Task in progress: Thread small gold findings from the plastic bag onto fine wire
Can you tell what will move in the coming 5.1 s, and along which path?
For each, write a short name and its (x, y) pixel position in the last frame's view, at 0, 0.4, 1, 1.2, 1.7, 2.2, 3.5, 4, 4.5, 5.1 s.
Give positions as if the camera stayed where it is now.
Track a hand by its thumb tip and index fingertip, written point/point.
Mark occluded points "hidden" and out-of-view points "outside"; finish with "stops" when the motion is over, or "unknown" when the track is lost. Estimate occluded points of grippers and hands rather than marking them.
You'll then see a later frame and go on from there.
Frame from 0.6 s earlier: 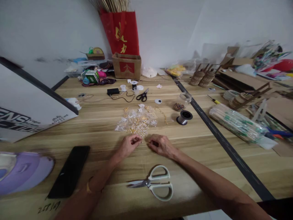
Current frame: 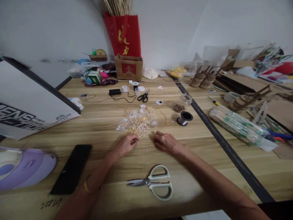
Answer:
left hand: (135, 143)/(139, 142) (134, 144)/(138, 144) (140, 144)/(141, 143) (141, 144)/(143, 145) (142, 144)/(143, 145) (143, 145)/(144, 146) (142, 145)/(143, 148) (142, 146)/(142, 148) (142, 146)/(143, 148) (143, 145)/(145, 145)
right hand: (157, 143)/(155, 142) (159, 143)/(159, 143) (160, 144)/(161, 145) (159, 144)/(161, 145) (153, 143)/(153, 143) (148, 144)/(147, 146) (149, 146)/(148, 149) (148, 147)/(149, 150) (148, 147)/(147, 149) (149, 143)/(150, 146)

